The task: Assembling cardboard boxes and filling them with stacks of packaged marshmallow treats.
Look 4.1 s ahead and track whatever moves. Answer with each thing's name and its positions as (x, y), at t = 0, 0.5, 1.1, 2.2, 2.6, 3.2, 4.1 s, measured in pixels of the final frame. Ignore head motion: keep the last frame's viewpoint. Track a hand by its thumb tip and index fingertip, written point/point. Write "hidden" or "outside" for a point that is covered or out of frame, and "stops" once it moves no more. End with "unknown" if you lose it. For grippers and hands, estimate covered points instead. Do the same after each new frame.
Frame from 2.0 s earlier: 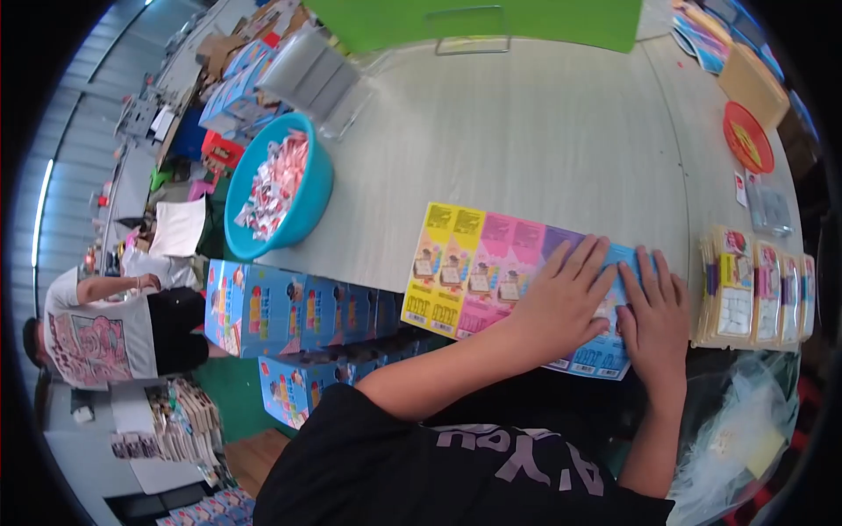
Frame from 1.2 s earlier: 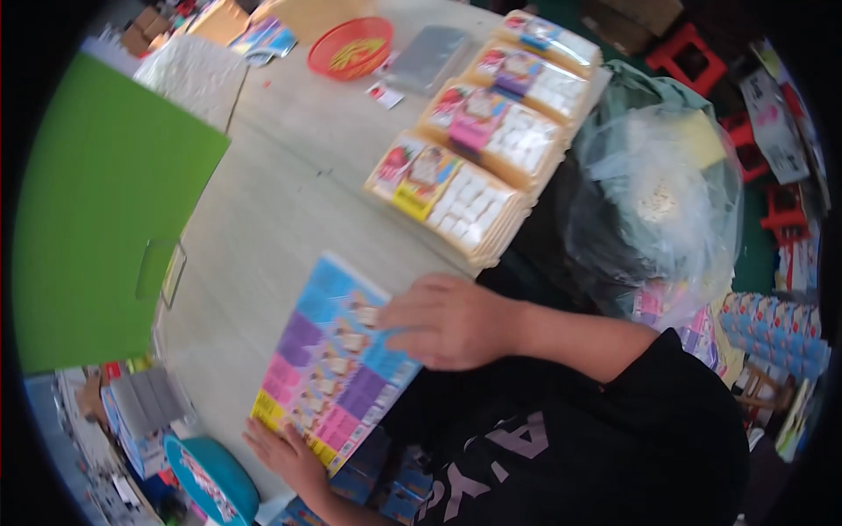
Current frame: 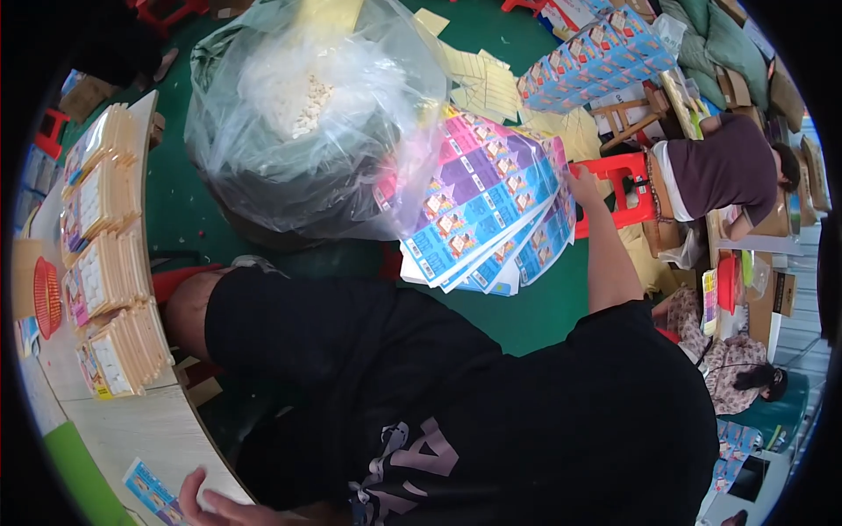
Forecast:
stack of multicolored label sheets: (480, 197) (471, 205) (484, 204) (491, 207) (488, 216) (472, 225) (479, 222)
blue printed cardboard marshmallow box: hidden hidden (569, 258) (569, 258) (569, 258) (569, 258) (570, 227)
left hand: (203, 474)/(190, 465) (384, 248)/(380, 245) (407, 247)/(391, 235) (410, 246)/(398, 239) (409, 235)/(395, 230) (399, 231)/(389, 229) (398, 238)/(387, 230)
right hand: (563, 168)/(575, 163) (562, 160)/(560, 165) (555, 137)/(547, 148) (544, 107)/(544, 114) (550, 138)/(544, 138) (544, 193)/(538, 165) (577, 227)/(579, 228)

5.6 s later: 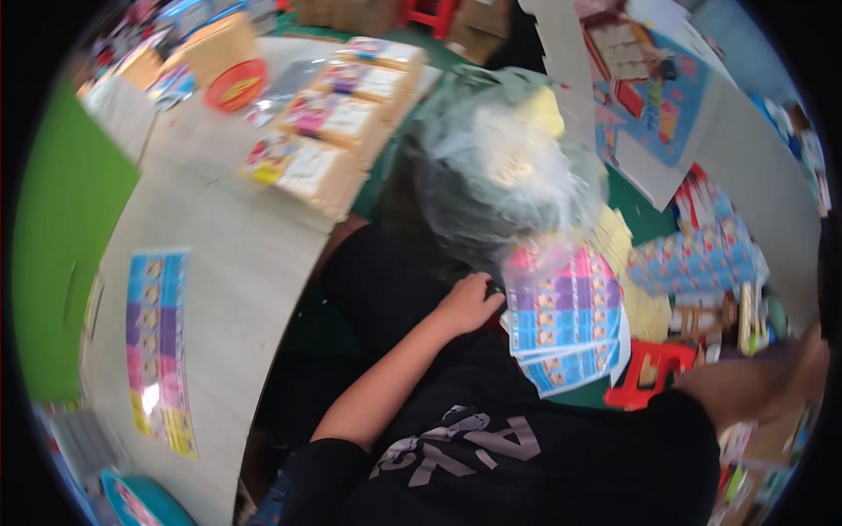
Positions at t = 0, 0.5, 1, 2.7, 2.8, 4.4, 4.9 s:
blue printed cardboard marshmallow box: hidden hidden (150, 239) (100, 235) (107, 236) (118, 187) (110, 178)
left hand: (500, 297)/(488, 279) (433, 301)/(432, 281) (175, 431)/(138, 426) (117, 287)/(87, 285) (96, 324)/(81, 329) (121, 287)/(89, 287) (125, 287)/(98, 280)

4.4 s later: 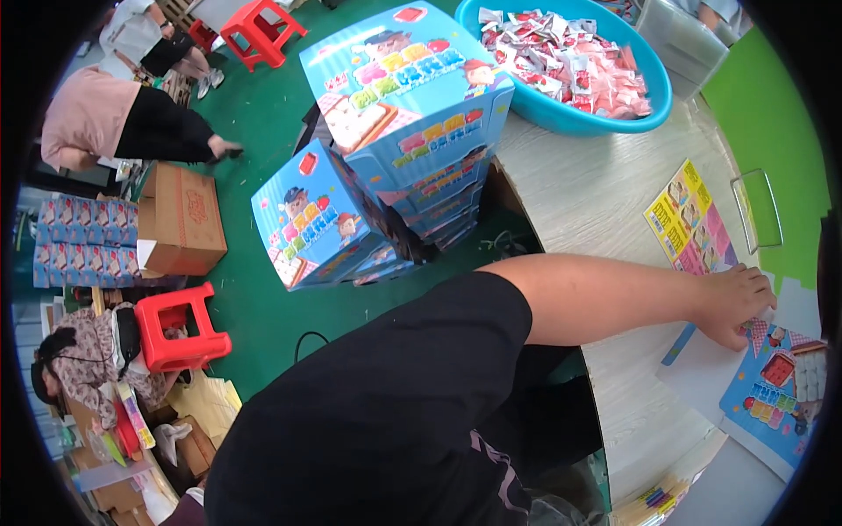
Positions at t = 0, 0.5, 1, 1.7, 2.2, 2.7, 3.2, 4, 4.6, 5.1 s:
blue printed cardboard marshmallow box: (766, 401) (774, 397) (768, 414) (757, 424) (756, 422) (766, 415) (748, 407) (729, 400) (766, 315) (790, 285)
left hand: (739, 344)/(765, 310) (734, 341)/(759, 315) (739, 350)/(763, 322) (721, 329)/(757, 290) (735, 359)/(753, 314) (764, 350)/(754, 319) (770, 307)/(759, 300) (767, 301)/(761, 298) (763, 181)/(751, 191) (747, 180)/(742, 195)

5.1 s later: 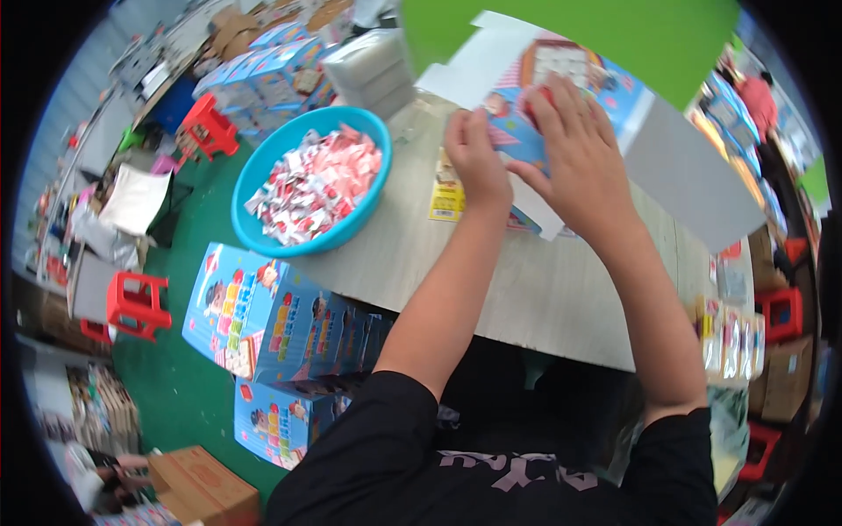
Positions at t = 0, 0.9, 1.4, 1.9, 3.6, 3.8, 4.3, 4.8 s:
blue printed cardboard marshmallow box: (579, 118) (559, 130) (557, 148) (586, 162) (562, 174) (566, 179) (573, 171) (584, 159)
left hand: (477, 111)/(485, 124) (558, 133)/(550, 130) (576, 127)/(572, 126) (572, 134)/(565, 133) (549, 142)/(547, 138) (557, 143)/(548, 134) (536, 141)/(508, 109) (458, 122)/(464, 108)
right hand: (522, 156)/(530, 94) (581, 135)/(562, 83) (553, 144)/(555, 101) (594, 144)/(576, 103) (564, 151)/(550, 112) (569, 154)/(556, 118) (584, 131)/(574, 101) (617, 119)/(606, 91)

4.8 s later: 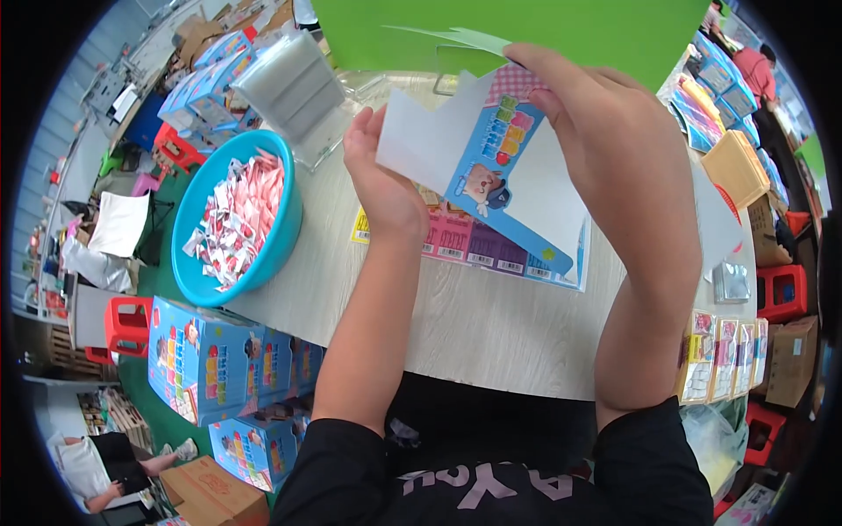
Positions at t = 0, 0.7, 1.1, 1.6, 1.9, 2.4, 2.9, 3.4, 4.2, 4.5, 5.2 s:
blue printed cardboard marshmallow box: (513, 151) (472, 164) (428, 204) (436, 190) (419, 194) (410, 183) (428, 199) (405, 178) (430, 186) (431, 188) (507, 338)
left hand: (351, 131)/(369, 107) (412, 127)/(455, 118) (393, 165)/(428, 140) (395, 138)/(428, 119) (431, 125)/(461, 113) (422, 114)/(450, 101) (411, 176)/(455, 149) (386, 113)/(426, 85) (387, 130)/(424, 92) (325, 143)/(375, 94) (350, 371)/(388, 290)
right hand: (547, 90)/(523, 52) (575, 127)/(543, 73) (573, 147)/(546, 99) (491, 174)/(442, 128) (463, 174)/(403, 122) (473, 144)/(411, 107) (451, 161)/(397, 137) (460, 155)/(400, 132) (468, 127)/(447, 82) (529, 221)/(530, 115) (611, 363)/(602, 368)

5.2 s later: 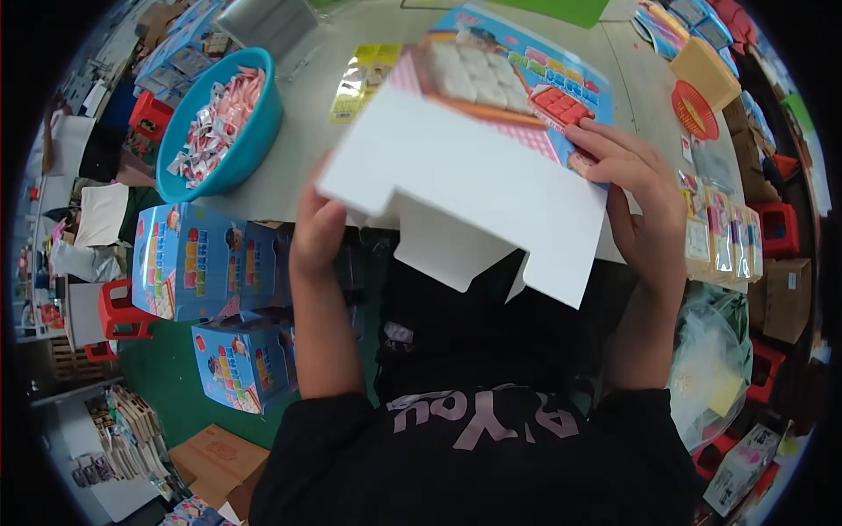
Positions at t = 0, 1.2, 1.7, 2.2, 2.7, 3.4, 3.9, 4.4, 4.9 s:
blue printed cardboard marshmallow box: (480, 145) (543, 185) (534, 198) (541, 194) (575, 179) (568, 163) (573, 163) (567, 156) (566, 170)
left hand: (326, 201)/(363, 143) (469, 219)/(462, 153) (471, 232)/(463, 162) (460, 228)/(495, 142) (483, 252)/(512, 159) (475, 234)/(502, 154) (480, 213)/(486, 142) (476, 199)/(480, 136) (484, 181)/(500, 126)
right hand: (594, 171)/(583, 162) (542, 255)/(553, 152) (512, 299)/(531, 133) (523, 288)/(528, 134) (616, 319)/(668, 206) (564, 303)/(647, 203) (560, 318)/(642, 224) (576, 303)/(641, 220) (595, 272)/(645, 212)

